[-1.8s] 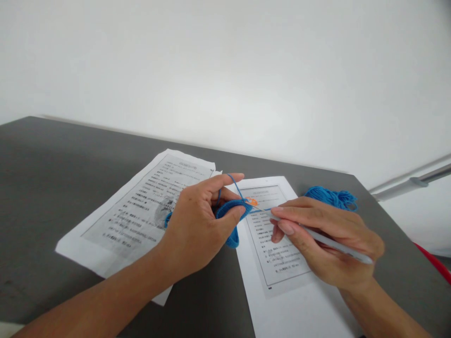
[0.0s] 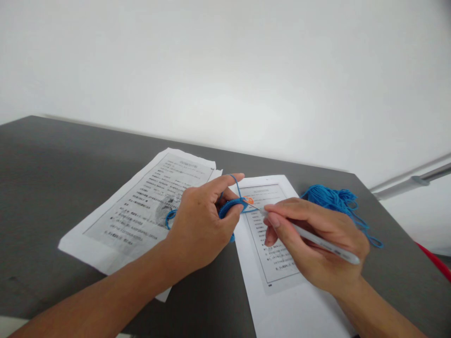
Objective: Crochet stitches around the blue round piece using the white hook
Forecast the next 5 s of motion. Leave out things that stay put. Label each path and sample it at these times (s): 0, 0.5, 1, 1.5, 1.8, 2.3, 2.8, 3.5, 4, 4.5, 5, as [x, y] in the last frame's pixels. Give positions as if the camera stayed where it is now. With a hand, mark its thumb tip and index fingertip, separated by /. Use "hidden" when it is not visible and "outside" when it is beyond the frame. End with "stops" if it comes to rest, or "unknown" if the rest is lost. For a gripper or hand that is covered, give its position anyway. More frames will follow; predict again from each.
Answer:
white crochet hook: [303, 233] [275, 241] [293, 239] [284, 259] [290, 254] [278, 237] [328, 237] [294, 230] [286, 258] [274, 249] [303, 249]
blue round crochet piece with orange marker: [230, 210] [236, 215] [240, 228] [236, 229] [234, 228] [227, 216] [226, 215] [239, 223] [229, 228] [236, 220] [228, 230]
left hand: [241, 202]/[244, 177] [248, 204]/[251, 184] [263, 208]/[251, 180] [261, 203]/[252, 177] [259, 204]/[252, 175] [249, 193]/[241, 173] [247, 206]/[251, 190] [255, 196]/[247, 178] [254, 202]/[253, 175] [257, 195]/[247, 166] [252, 202]/[251, 177]
right hand: [269, 216]/[262, 213] [255, 225]/[243, 214] [265, 228]/[260, 208] [262, 236]/[254, 222] [266, 236]/[257, 222] [274, 243]/[254, 226] [290, 228]/[282, 219] [266, 210]/[255, 199] [256, 240]/[247, 222] [250, 227]/[245, 208] [264, 238]/[267, 214]

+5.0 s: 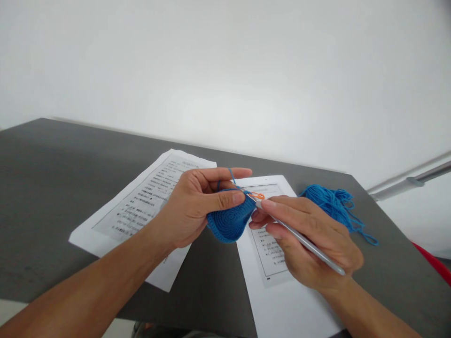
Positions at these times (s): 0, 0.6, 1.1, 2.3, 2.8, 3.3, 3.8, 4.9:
white crochet hook: [295, 233] [305, 225] [307, 236] [312, 246] [320, 242] [287, 205] [282, 202] [308, 212]
blue round crochet piece with orange marker: [229, 220] [225, 221] [219, 222] [216, 229] [216, 232] [220, 224] [232, 212] [238, 218]
left hand: [251, 195]/[250, 173] [247, 202]/[250, 187] [245, 208]/[247, 196] [243, 218]/[244, 212] [243, 225]/[245, 219] [246, 213]/[245, 212] [260, 205]/[249, 204] [256, 203]/[251, 188]
right hand: [261, 227]/[263, 201] [270, 223]/[267, 201] [271, 232]/[261, 212] [280, 235]/[262, 231] [285, 240]/[272, 231] [287, 194]/[277, 201] [278, 195]/[268, 192] [287, 209]/[279, 197]

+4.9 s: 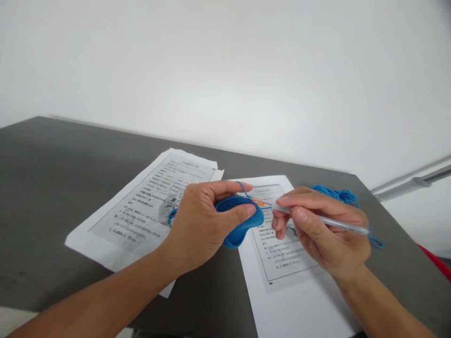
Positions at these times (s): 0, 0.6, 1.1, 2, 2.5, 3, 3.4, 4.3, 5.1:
white crochet hook: [316, 218] [321, 224] [313, 236] [300, 232] [288, 243] [287, 255] [298, 246] [320, 217] [286, 260]
blue round crochet piece with orange marker: [240, 222] [239, 221] [236, 215] [240, 211] [238, 218] [235, 223] [232, 216] [230, 208] [231, 225]
left hand: [259, 207]/[253, 190] [251, 200]/[255, 193] [247, 196]/[252, 188] [253, 206]/[261, 189] [265, 197]/[249, 171] [263, 194]/[246, 166] [257, 192]/[240, 165] [247, 197]/[248, 170] [263, 201]/[254, 166]
right hand: [292, 214]/[284, 201] [285, 216]/[278, 204] [275, 221]/[266, 214] [267, 214]/[261, 207] [262, 223]/[252, 210] [264, 233]/[255, 221] [272, 229]/[260, 221] [295, 203]/[284, 201] [258, 240]/[257, 216]

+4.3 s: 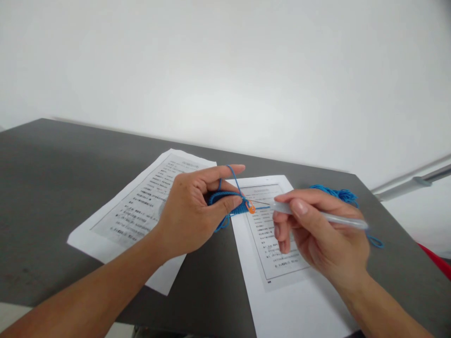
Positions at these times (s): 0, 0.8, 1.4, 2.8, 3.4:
white crochet hook: [314, 214] [280, 256] [314, 234] [318, 251] [303, 207]
blue round crochet piece with orange marker: [228, 207] [227, 223] [225, 221] [215, 224] [223, 223]
left hand: [244, 196]/[246, 170] [258, 199]/[251, 165] [255, 202]/[250, 170] [246, 213]/[248, 192] [253, 208]/[254, 187]
right hand: [290, 202]/[279, 199] [254, 237]/[251, 213] [278, 232]/[273, 207] [283, 241]/[267, 226] [303, 199]/[289, 201]

